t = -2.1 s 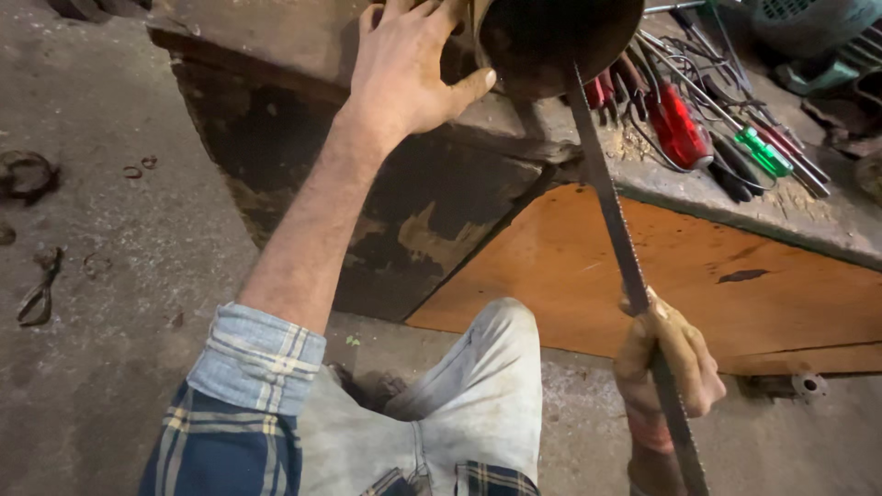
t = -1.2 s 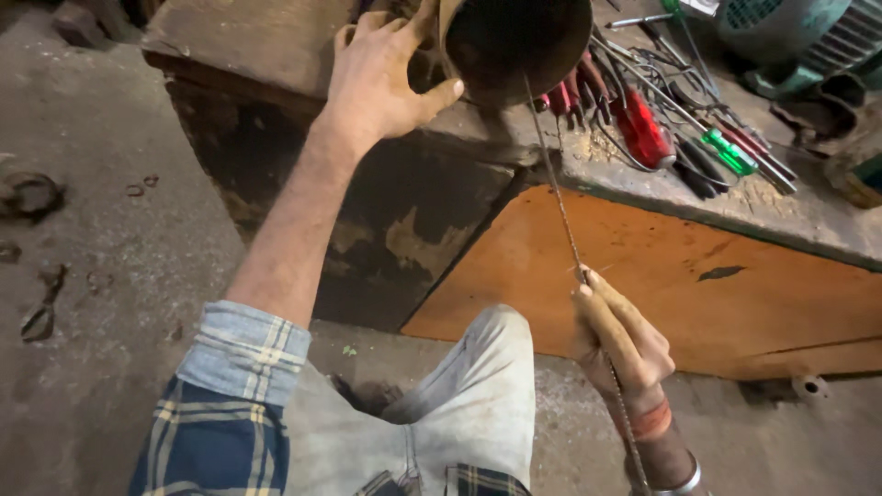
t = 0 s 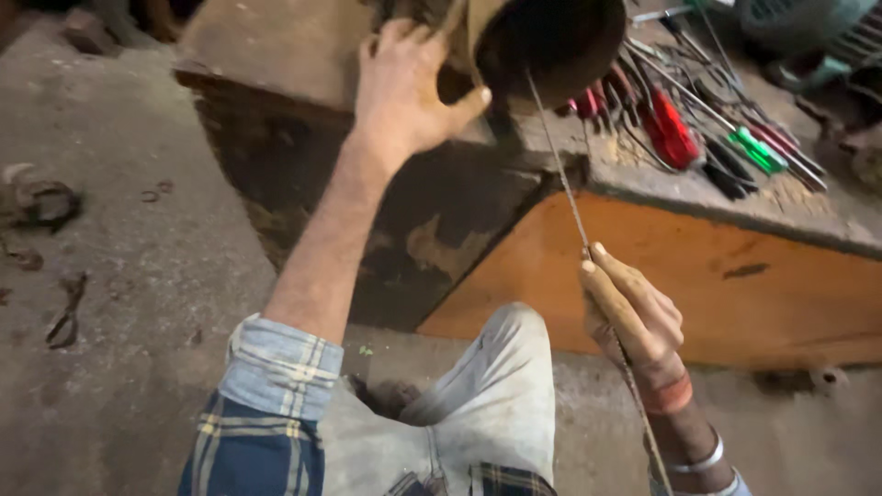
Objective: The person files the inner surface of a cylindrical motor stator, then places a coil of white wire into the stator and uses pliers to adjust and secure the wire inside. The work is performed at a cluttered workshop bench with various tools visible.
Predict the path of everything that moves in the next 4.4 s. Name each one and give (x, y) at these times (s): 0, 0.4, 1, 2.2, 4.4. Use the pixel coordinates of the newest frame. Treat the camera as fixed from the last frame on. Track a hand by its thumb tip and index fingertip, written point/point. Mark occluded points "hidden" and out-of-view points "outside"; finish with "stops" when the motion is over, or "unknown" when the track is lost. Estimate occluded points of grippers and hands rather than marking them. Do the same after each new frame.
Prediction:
long steel hacksaw blade: (588, 255) (636, 266) (603, 281) (624, 240) (617, 286)
cylindrical metal motor stator: (546, 39) (546, 43) (542, 48) (543, 40) (540, 61)
left hand: (485, 98)/(455, 4) (483, 98)/(454, 10) (479, 93)/(456, 21) (476, 97)/(458, 0) (476, 83)/(458, 53)
right hand: (592, 271)/(590, 262) (648, 323)/(664, 307) (622, 325)/(628, 318) (616, 210)/(624, 197) (626, 302)/(625, 289)

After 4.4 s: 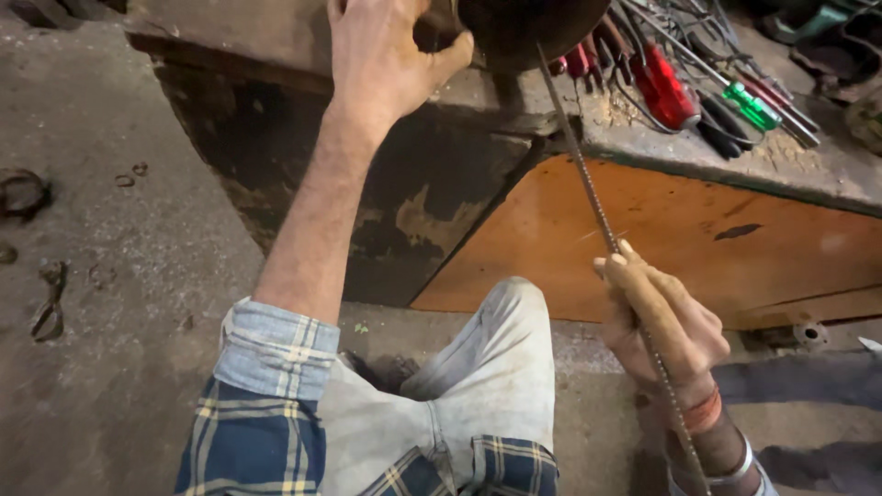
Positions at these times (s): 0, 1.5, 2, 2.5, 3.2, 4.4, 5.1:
long steel hacksaw blade: (613, 251) (610, 226) (567, 130) (595, 231) (608, 250) (559, 244) (576, 217)
left hand: (461, 43)/(441, 9) (463, 44)/(440, 4) (467, 45)/(432, 15) (466, 46)/(444, 10) (473, 32)/(438, 3) (451, 35)/(419, 17) (451, 37)/(429, 14)
right hand: (622, 267)/(621, 254) (615, 243)/(617, 232) (541, 75)/(540, 52) (594, 243)/(592, 225) (614, 267)/(622, 259) (566, 267)/(570, 257) (572, 211)/(582, 200)

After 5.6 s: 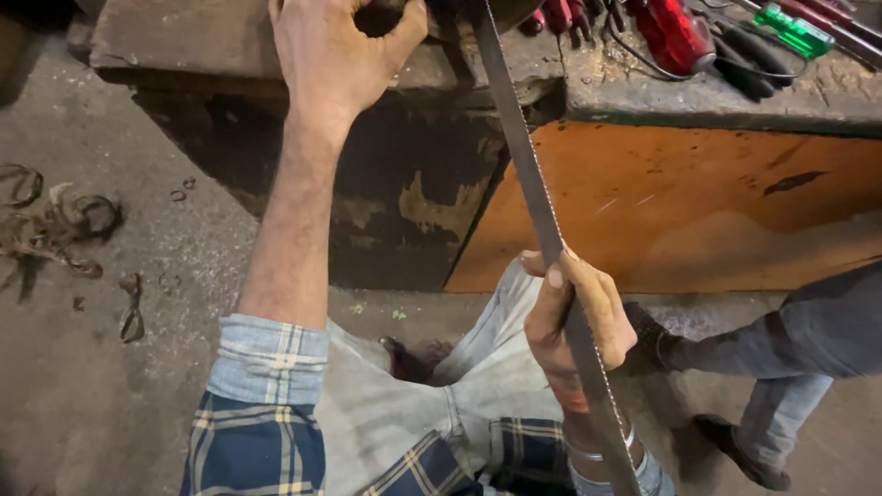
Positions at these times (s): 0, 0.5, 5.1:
long steel hacksaw blade: (550, 241) (539, 236) (503, 246)
right hand: (560, 260)/(566, 246) (539, 251)/(546, 238) (515, 268)/(519, 250)

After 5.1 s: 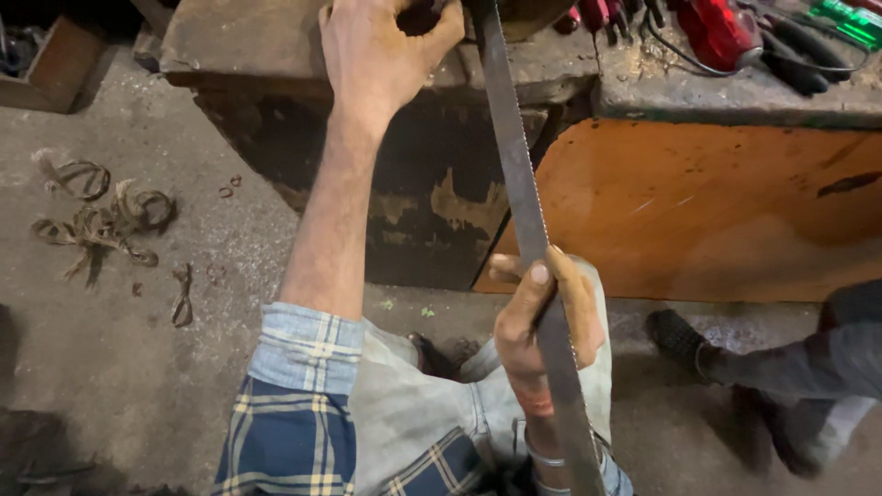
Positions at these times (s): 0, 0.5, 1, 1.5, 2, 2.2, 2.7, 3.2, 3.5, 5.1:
long steel hacksaw blade: (532, 241) (532, 190) (580, 186) (533, 239) (535, 146) (504, 76) (558, 220) (548, 218) (531, 200) (779, 199)
cylindrical metal motor stator: hidden (520, 5) outside outside outside outside outside outside outside hidden
right hand: (542, 263)/(547, 245) (525, 172)/(529, 145) (578, 159)/(592, 127) (544, 242)/(545, 218) (524, 92)/(534, 59) outside (579, 223)/(580, 194) (565, 213)/(565, 183) (526, 153)/(529, 122) (832, 348)/(833, 323)

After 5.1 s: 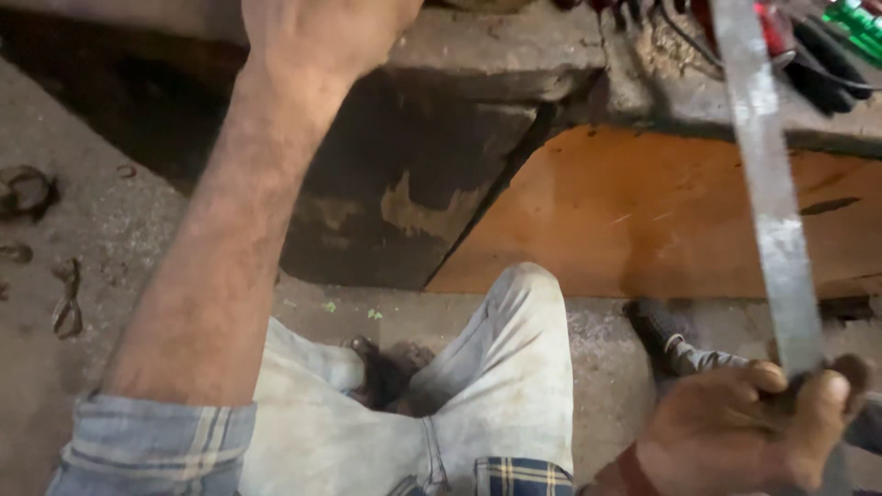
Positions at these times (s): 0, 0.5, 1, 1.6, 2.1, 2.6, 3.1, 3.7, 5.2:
long steel hacksaw blade: (776, 227) (749, 255) (648, 263) (565, 246) (578, 257) (556, 260) (554, 254) (601, 246) (628, 253)
right hand: (830, 400)/(827, 369) (757, 360)/(804, 358) (704, 355)/(713, 342) (583, 313)/(605, 306) (599, 343)/(623, 334) (582, 337)/(598, 328) (576, 334)/(594, 327) (617, 289)/(625, 273) (645, 301)/(652, 288)

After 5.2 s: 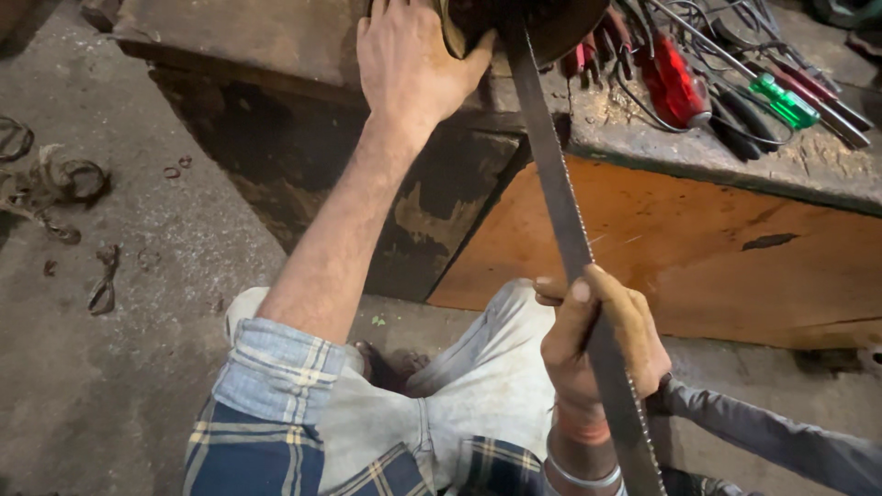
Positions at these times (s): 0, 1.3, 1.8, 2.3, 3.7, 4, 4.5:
long steel hacksaw blade: (571, 241) (583, 181) (570, 234) (567, 247) (551, 142) (598, 224) (568, 228)
cylindrical metal motor stator: (524, 14) outside outside outside outside outside outside
right hand: (581, 276)/(586, 267) (569, 134)/(576, 117) (580, 256)/(587, 241) (573, 276)/(583, 266) (527, 73)/(541, 48) (609, 242)/(614, 226) (557, 224)/(569, 208)

